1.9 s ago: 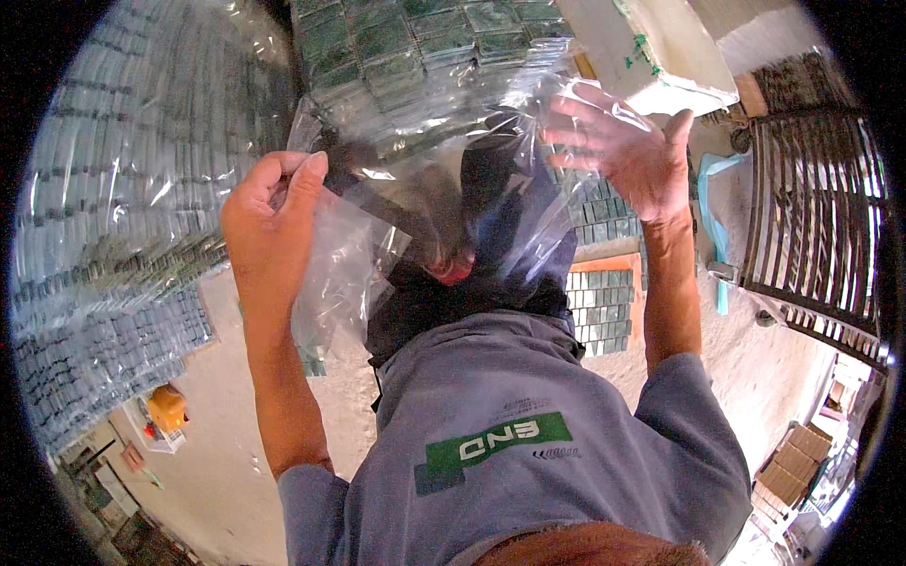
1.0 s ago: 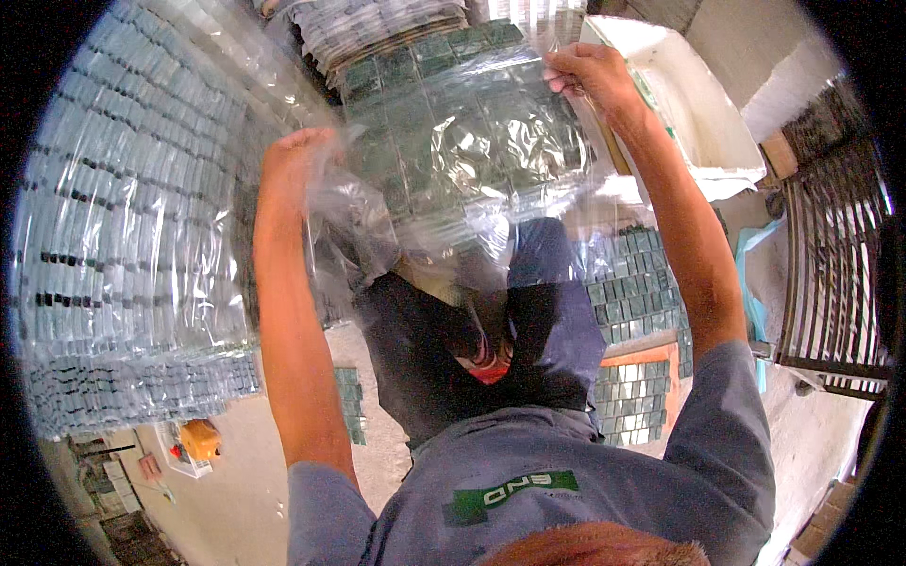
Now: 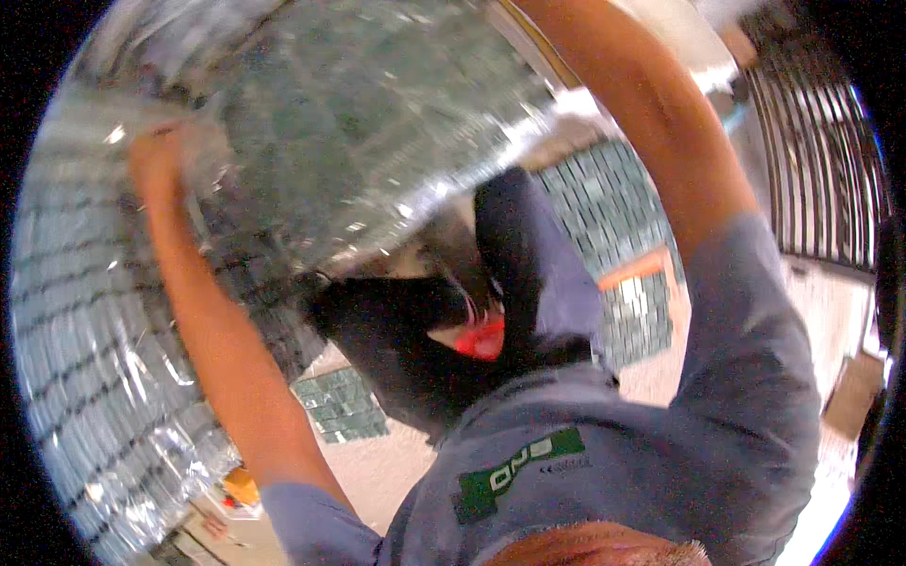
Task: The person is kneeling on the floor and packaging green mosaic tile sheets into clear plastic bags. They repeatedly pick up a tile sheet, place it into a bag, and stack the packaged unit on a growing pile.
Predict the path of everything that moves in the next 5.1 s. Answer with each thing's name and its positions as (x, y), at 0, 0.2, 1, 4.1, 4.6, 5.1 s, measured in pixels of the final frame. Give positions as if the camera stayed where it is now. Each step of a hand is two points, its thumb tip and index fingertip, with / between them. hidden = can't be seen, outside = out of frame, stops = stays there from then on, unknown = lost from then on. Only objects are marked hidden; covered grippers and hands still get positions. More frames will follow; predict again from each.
clear plastic sheet: (365, 120) (375, 148) (398, 166) stops
green mosaic tile sheet: (600, 205) (600, 205) (600, 205) (629, 208) (627, 218) (693, 255)
clear plastic sheet: (201, 191) (215, 217) (252, 263) hidden hidden hidden
left hand: (180, 131)/(171, 130) (194, 160)/(188, 147) (240, 174)/(230, 158) (298, 116)/(290, 121) (258, 155)/(258, 148) (239, 147)/(231, 129)
right hand: outside outside (556, 182)/(544, 160) (598, 182)/(593, 167) (647, 218)/(641, 209) (730, 252)/(734, 237)

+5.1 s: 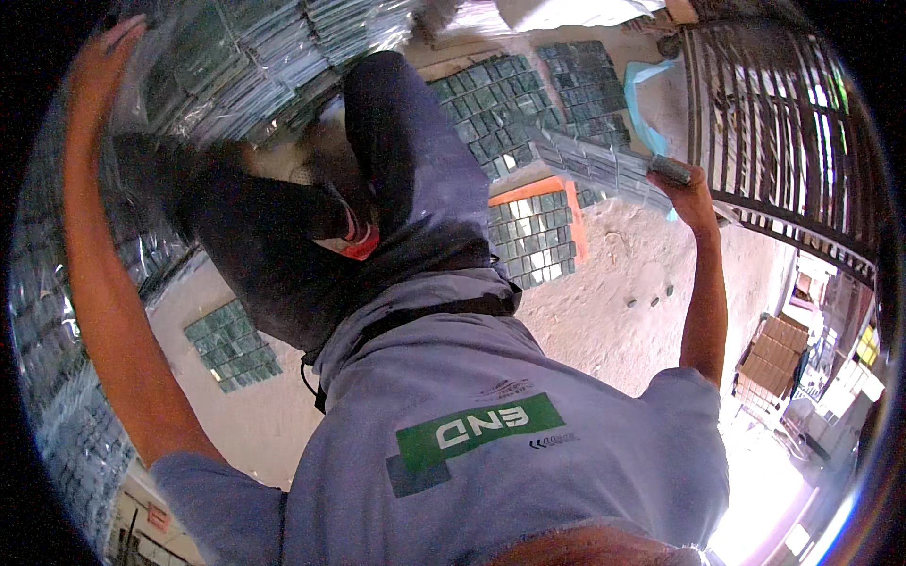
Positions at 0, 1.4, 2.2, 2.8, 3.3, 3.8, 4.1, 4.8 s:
green mosaic tile sheet: (606, 167) outside hidden hidden outside outside outside outside
clear plastic sheet: hidden (337, 322) (316, 256) (213, 200) (203, 142) (137, 242) (182, 243) (197, 196)
left hand: (134, 32)/(134, 19) (378, 245)/(370, 197) (278, 116)/(276, 103) (159, 68)/(174, 85) (146, 48)/(168, 42) (101, 159)/(106, 154) (156, 144)/(136, 144) (195, 97)/(158, 93)

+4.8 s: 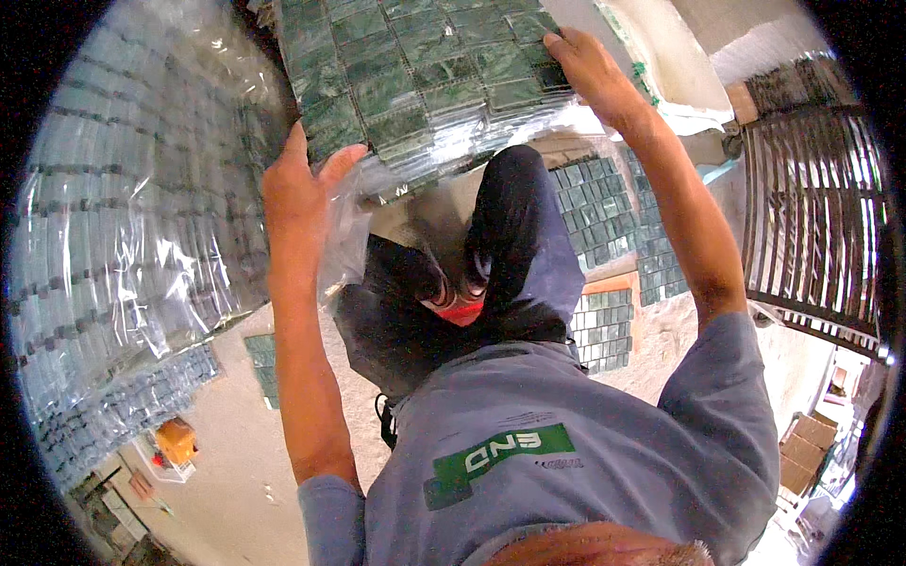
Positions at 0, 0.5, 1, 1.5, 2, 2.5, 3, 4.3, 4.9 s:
clear plastic sheet: (343, 233) (341, 240) (340, 258) (366, 285) (375, 231) (425, 237) (455, 210) (428, 242) (421, 244)
left hand: (364, 145)/(319, 123) (363, 146)/(321, 125) (355, 143)/(295, 120) (300, 177)/(291, 173) (298, 211)/(309, 199) (393, 275)/(377, 226) (437, 255)/(434, 228) (325, 257)/(334, 250) (284, 393)/(271, 363)
right hand: (544, 37)/(549, 43) (555, 45)/(556, 37) (568, 45)/(573, 30) (413, 329)/(385, 235) (453, 195)/(438, 202) (518, 149)/(517, 148) (541, 146)/(537, 131) (572, 142)/(552, 133) (612, 145)/(589, 138)

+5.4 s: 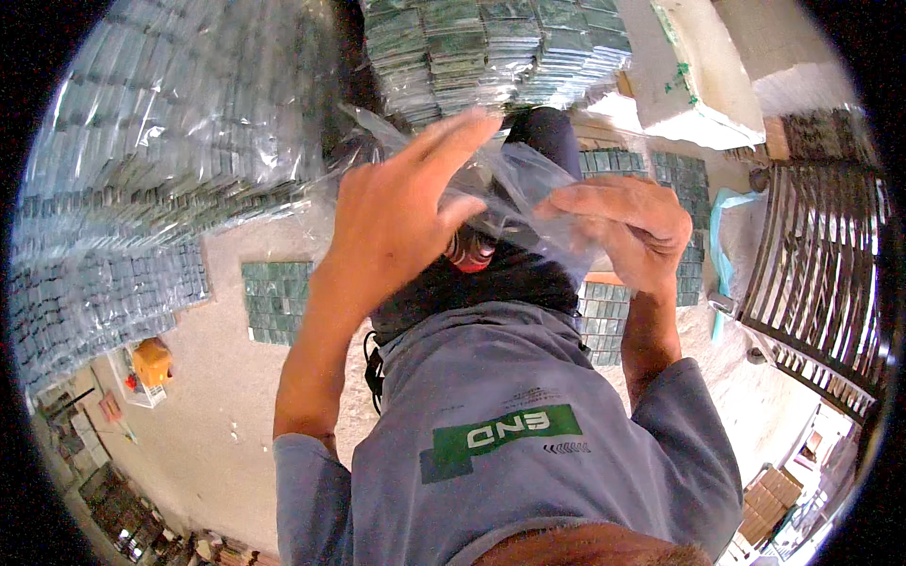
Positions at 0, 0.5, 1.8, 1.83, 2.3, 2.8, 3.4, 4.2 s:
clear plastic sheet: (503, 184) (518, 96) outside outside (462, 0) outside outside outside
left hand: (467, 197)/(480, 135) (364, 94)/(364, 94) outside outside outside outside stops
right hand: (590, 207)/(566, 189) (674, 77)/(654, 78) outside outside outside outside outside (575, 14)/outside

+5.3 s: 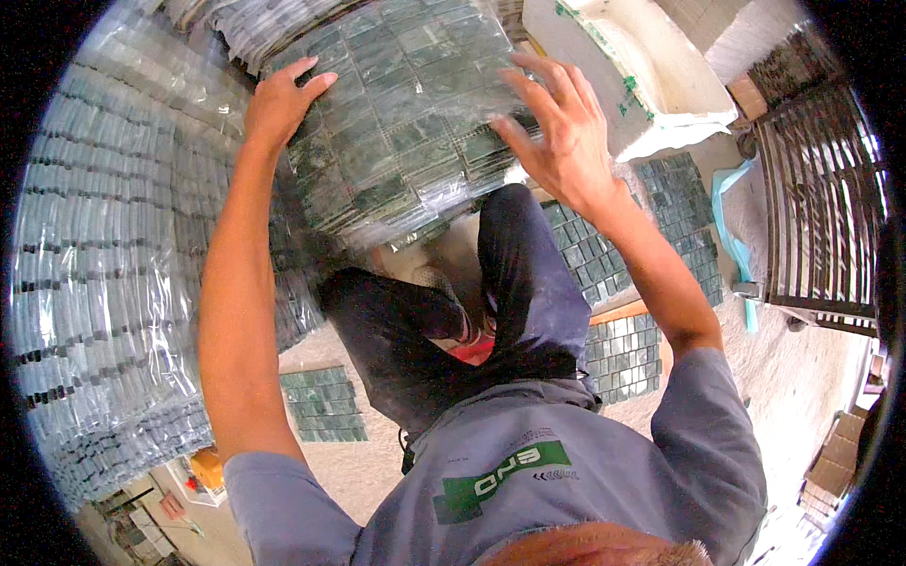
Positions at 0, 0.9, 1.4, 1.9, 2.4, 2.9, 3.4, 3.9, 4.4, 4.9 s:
clear plastic sheet: (411, 99) (418, 70) (411, 85) (383, 80) (388, 108) (412, 104) (410, 133) (408, 102) (404, 86) (404, 91)
left hand: (333, 78)/(310, 58) (330, 78)/(310, 59) (333, 81)/(312, 59) (336, 77)/(313, 56) (335, 77)/(312, 58) (328, 80)/(310, 58) (321, 77)/(305, 59) (319, 89)/(294, 74) (318, 95)/(319, 93) (349, 142)/(320, 89)
right hand: (508, 117)/(511, 77) (578, 120)/(549, 104) (607, 147)/(581, 125) (395, 132)/(378, 108) (392, 206)/(381, 199) (419, 180)/(412, 165) (546, 137)/(533, 107) (540, 134)/(527, 108) (546, 134)/(529, 111) (550, 135)/(528, 108)

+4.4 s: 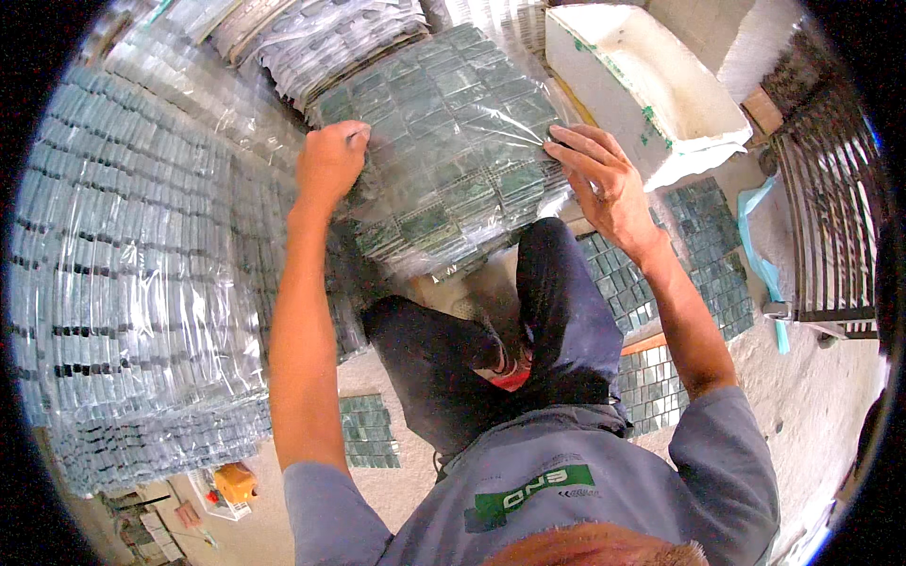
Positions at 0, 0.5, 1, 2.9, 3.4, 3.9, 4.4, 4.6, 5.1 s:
clear plastic sheet: (446, 127) (446, 132) (445, 139) (445, 139) (446, 145) (447, 148) (450, 137) stops
left hand: (368, 132)/(367, 130) (397, 177)/(368, 127) (357, 169)/(367, 161) (383, 152)/(373, 134) (395, 194)/(362, 143) (395, 205)/(353, 147) (395, 209)/(352, 143) unknown
right hand: (573, 169)/(557, 148) (577, 170)/(557, 146) (583, 166)/(560, 146) (582, 170)/(545, 145) (592, 172)/(562, 154) (599, 152)/(574, 134) stops

